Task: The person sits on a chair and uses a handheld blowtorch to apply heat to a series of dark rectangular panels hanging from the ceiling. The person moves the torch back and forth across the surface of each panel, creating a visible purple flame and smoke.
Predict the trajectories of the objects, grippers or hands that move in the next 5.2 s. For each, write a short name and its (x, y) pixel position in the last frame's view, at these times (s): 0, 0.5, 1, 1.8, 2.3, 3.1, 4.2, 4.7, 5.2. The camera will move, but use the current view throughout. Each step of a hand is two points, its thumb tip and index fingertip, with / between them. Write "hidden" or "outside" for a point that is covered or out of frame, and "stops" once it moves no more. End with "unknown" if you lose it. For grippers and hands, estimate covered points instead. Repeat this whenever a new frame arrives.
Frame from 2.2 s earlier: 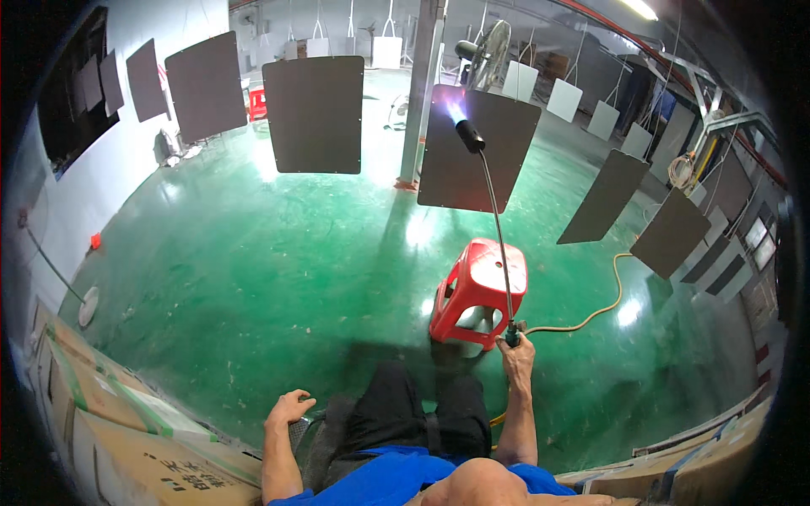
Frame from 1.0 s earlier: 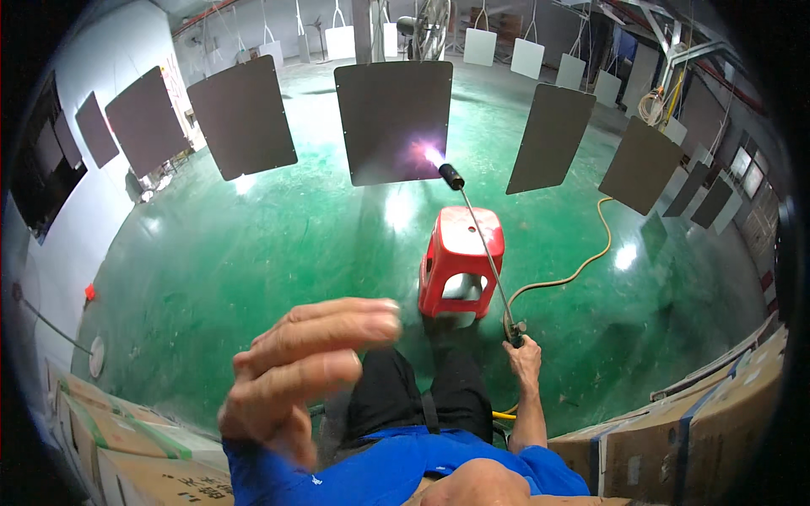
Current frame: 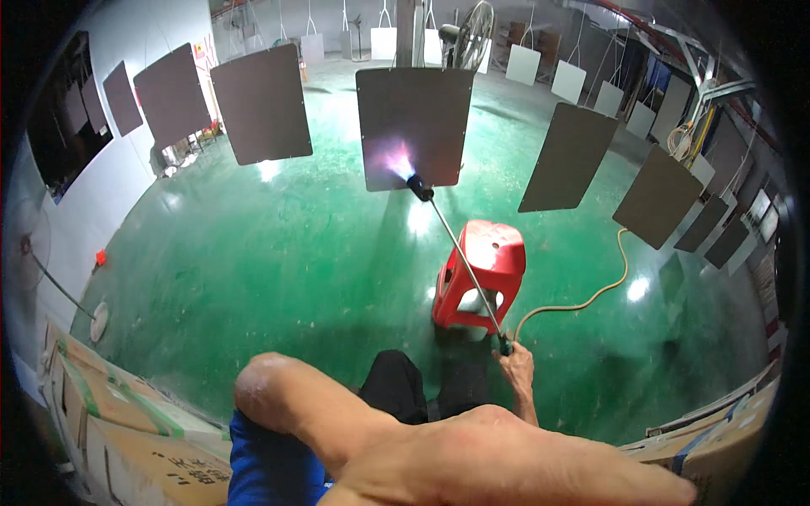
long-handled gas blowtorch: (466, 262) (496, 264) (478, 206) (405, 227) (444, 259) (553, 230) (510, 278) (526, 290) (540, 280)
left hand: outside outside/(517, 470) (316, 349)/(314, 338) (310, 393)/(303, 388) (307, 396)/(300, 393) (320, 393)/(319, 394) stops
right hand: (495, 354)/(507, 353) (506, 358)/(517, 358) (494, 315)/(506, 316) (453, 314)/(466, 311) (480, 348)/(493, 348) (544, 339)/(551, 347) (526, 367)/(536, 369) (530, 369)/(538, 372) (537, 360)/(548, 362)

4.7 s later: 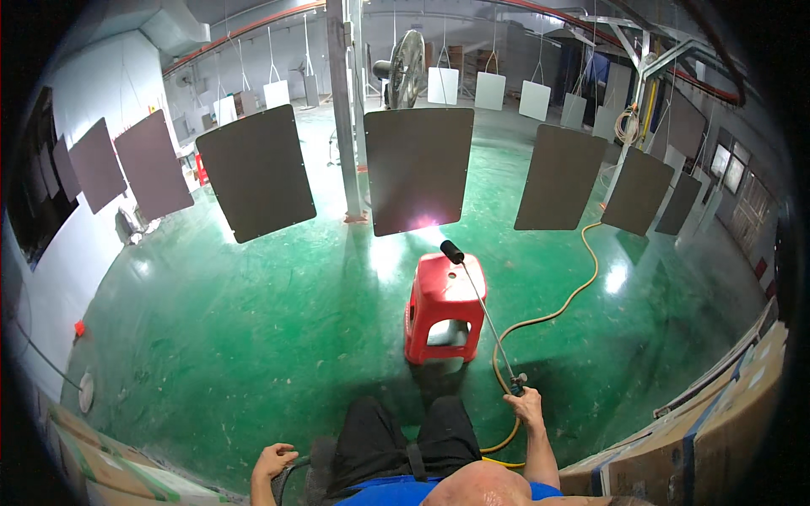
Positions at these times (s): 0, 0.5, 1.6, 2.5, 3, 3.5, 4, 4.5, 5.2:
long-handled gas blowtorch: (489, 318) (502, 305) (428, 251) (466, 289) (445, 277) (412, 265) (416, 260) (367, 275) (398, 310)
right hand: (507, 398)/(517, 399) (514, 386)/(527, 386) (470, 362)/(482, 364) (485, 383)/(494, 383) (468, 374)/(478, 373) (452, 365)/(463, 365) (451, 363)/(462, 362) (414, 356)/(427, 350) (439, 387)/(453, 382)

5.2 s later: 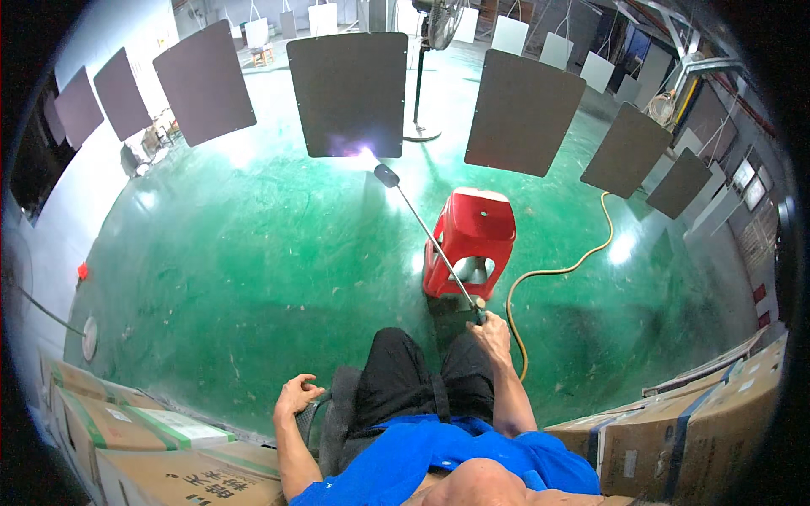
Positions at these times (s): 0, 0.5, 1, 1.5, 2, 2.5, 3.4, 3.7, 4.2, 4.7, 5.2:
long-handled gas blowtorch: (434, 242) (462, 205) (490, 200) (521, 197) (496, 239) (503, 257) (537, 232) (545, 198) (482, 182) (497, 198) (479, 232)
left hand: (321, 392)/(312, 380) (320, 391)/(310, 378) (328, 380)/(317, 364) (334, 380)/(324, 367) (334, 378)/(324, 367) (333, 378)/(323, 367) (331, 373)/(321, 361) stops
right hand: (468, 324)/(480, 321) (484, 311)/(494, 310) (504, 314)/(517, 317) (521, 307)/(532, 314) (510, 333)/(523, 336) (513, 342)/(526, 345) (532, 334)/(540, 339) (534, 304)/(541, 311) (503, 293)/(517, 299) (511, 308)/(523, 310) (502, 327)/(513, 326)

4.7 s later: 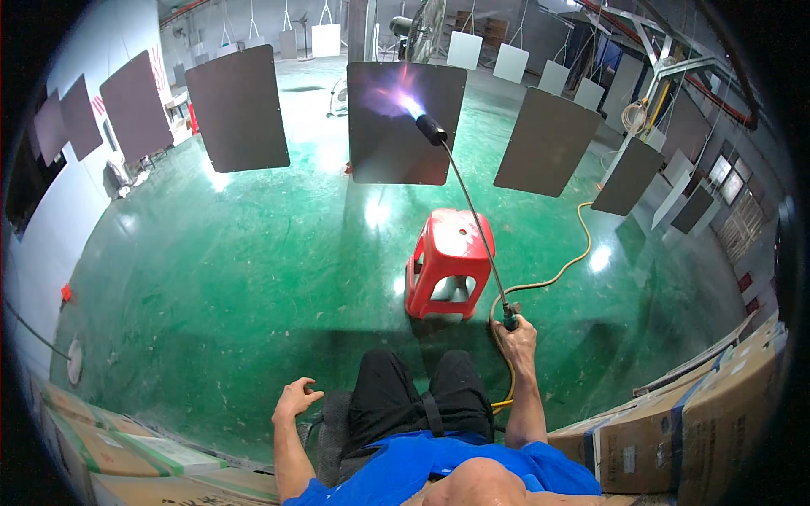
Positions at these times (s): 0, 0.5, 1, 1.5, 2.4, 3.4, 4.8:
long-handled gas blowtorch: (476, 219) (459, 253) (432, 187) (404, 234) (505, 234) (487, 265) (553, 239)
right hand: (495, 324)/(507, 325) (487, 343)/(498, 341) (461, 295)/(472, 295) (446, 315)/(459, 311) (502, 335)/(512, 340) (493, 347)/(505, 347) (543, 333)/(552, 336)

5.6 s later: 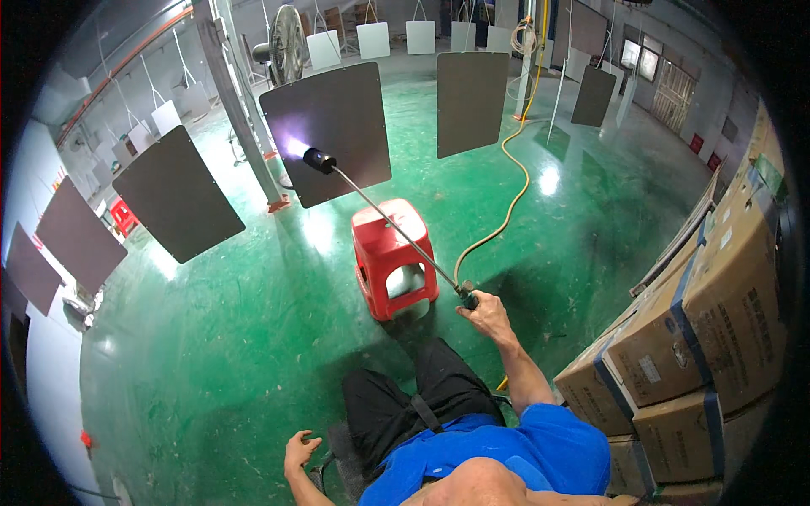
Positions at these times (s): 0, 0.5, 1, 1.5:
long-handled gas blowtorch: (395, 226) (430, 256) (415, 218) (375, 221)
right hand: (458, 310)/(469, 304) (477, 326)/(490, 321) (463, 305)/(475, 301) (437, 303)/(449, 299)

